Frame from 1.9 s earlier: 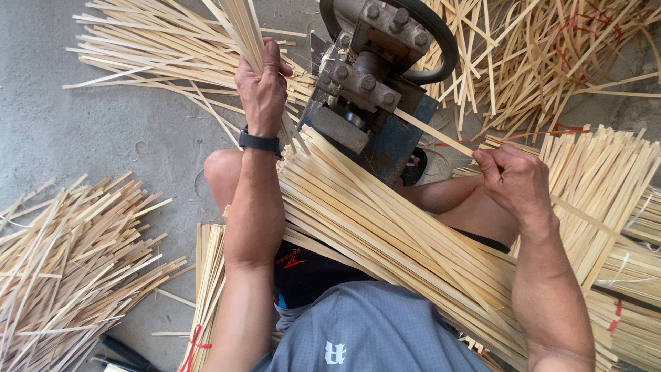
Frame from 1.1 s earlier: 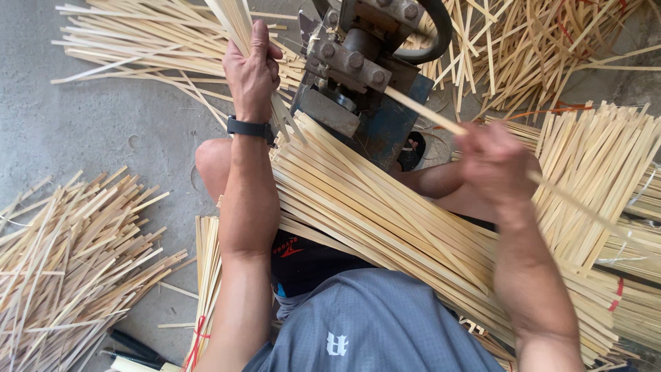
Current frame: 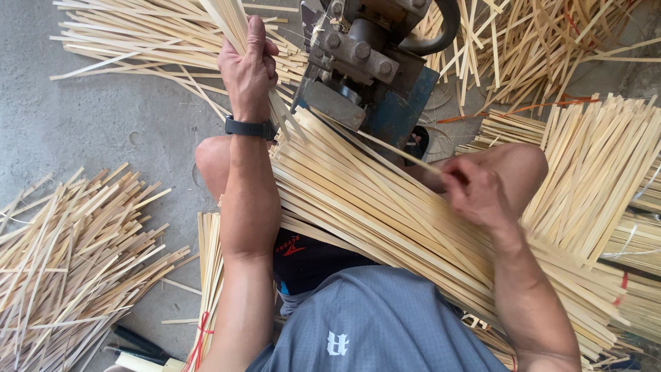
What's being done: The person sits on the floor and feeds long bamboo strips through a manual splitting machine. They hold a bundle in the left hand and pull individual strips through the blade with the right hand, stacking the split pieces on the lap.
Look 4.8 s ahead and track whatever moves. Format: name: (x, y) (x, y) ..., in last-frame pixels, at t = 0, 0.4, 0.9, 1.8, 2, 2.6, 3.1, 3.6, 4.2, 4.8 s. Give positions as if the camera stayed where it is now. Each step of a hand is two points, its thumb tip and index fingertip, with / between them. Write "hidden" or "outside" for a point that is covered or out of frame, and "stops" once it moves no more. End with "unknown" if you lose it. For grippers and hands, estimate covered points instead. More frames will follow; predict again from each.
bunch of thin split bamboo strips: (239, 36) (242, 36) (240, 35) (237, 33) (242, 37) (237, 37) (241, 35) (245, 35) (198, 49) (127, 91)
single bamboo strip: (465, 186) (529, 149) (408, 84) hidden hidden hidden hidden hidden hidden hidden
single bamboo strip: hidden (469, 209) (430, 180) (447, 107) (447, 107) hidden hidden hidden hidden hidden
single bamboo strip: hidden hidden hidden hidden hidden (515, 136) (526, 118) hidden hidden hidden
single bamboo strip: hidden hidden hidden hidden hidden (527, 217) (515, 192) (481, 146) (457, 113) (448, 157)
left hand: (253, 22)/(262, 32) (258, 22)/(265, 30) (257, 20)/(264, 27) (256, 21)/(262, 31) (259, 21)/(265, 33) (256, 22)/(262, 28) (262, 23)/(266, 27) (267, 27)/(273, 31) (225, 55)/(228, 63) (151, 117)/(162, 103)
right hand: (445, 177)/(443, 172) (508, 137)/(514, 137) (406, 178)/(413, 153) (385, 182)/(392, 169) (393, 190)/(396, 179) (508, 130)/(514, 139) (537, 129)/(532, 121) (526, 43)/(528, 38) (496, 152)/(515, 137) (466, 164)/(466, 147)

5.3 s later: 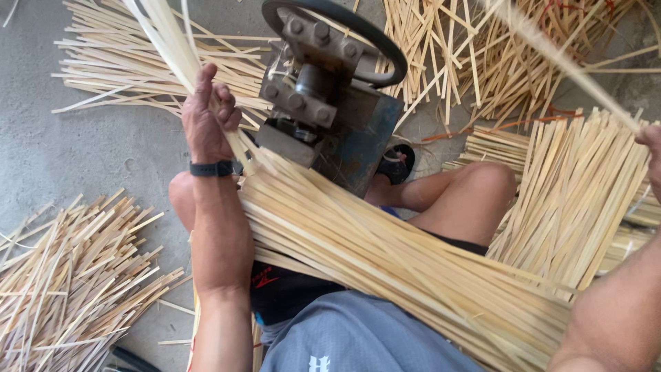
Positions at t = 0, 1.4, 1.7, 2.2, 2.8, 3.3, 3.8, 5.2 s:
bunch of thin split bamboo strips: (186, 70) (232, 47) (228, 52) (225, 56) (222, 49) (226, 47) (232, 48) (225, 50)
large tied bundle of bamboo strips: (398, 263) (429, 229) (442, 211) (446, 215) stops
single bamboo strip: hidden hidden hidden (445, 205) (525, 149) (452, 126) (186, 17) hidden
single bamboo strip: hidden hidden hidden hidden hidden hidden (537, 172) (191, 17)
left hand: (200, 75)/(212, 66) (247, 26)/(249, 37) (246, 36)/(249, 37) (240, 43)/(245, 38) (240, 38)/(248, 34) (246, 33)/(249, 32) (252, 36)/(254, 35) (243, 37)/(247, 36)
right hand: (630, 134)/(623, 138) (411, 231)/(389, 174) (398, 193)/(410, 151) (423, 195)/(420, 192) (577, 164)/(580, 169) (494, 146)/(495, 143) (435, 162)/(436, 160) (478, 150)/(483, 159)

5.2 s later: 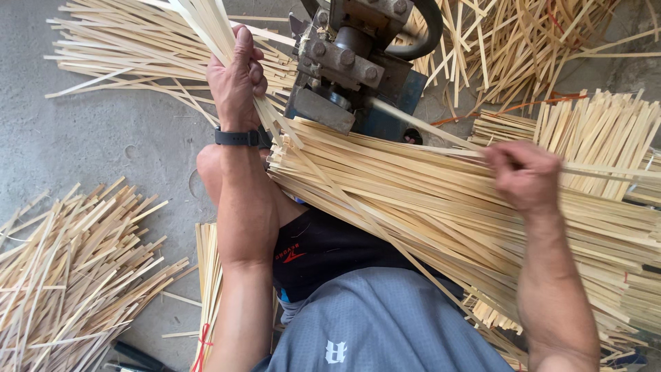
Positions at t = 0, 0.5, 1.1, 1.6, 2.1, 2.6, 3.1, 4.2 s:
bunch of thin split bamboo strips: (222, 46) (221, 49) (246, 41) (175, 47) (180, 51) (191, 51) (200, 51) (215, 48)
single bamboo strip: (496, 155) (502, 121) (290, 42) hidden hidden hidden hidden hidden
single bamboo strip: hidden hidden hidden (467, 178) (536, 130) (500, 93) hidden hidden
single bamboo strip: (573, 169) (548, 166) (548, 166) (534, 164) (507, 124) (507, 124) (518, 124) (414, 101)
left hand: (240, 33)/(244, 32) (240, 35)/(244, 35) (269, 28)/(271, 30) (177, 28)/(180, 22) (194, 35)/(204, 34) (213, 35)/(215, 32) (223, 36)/(225, 33) (239, 35)/(241, 33)
right hand: (483, 145)/(489, 154) (451, 114)/(457, 110) (451, 152)/(451, 145) (467, 177)/(476, 174) (559, 146)/(568, 142) (606, 47)/(596, 50) (471, 130)/(471, 127) (443, 152)/(450, 144)

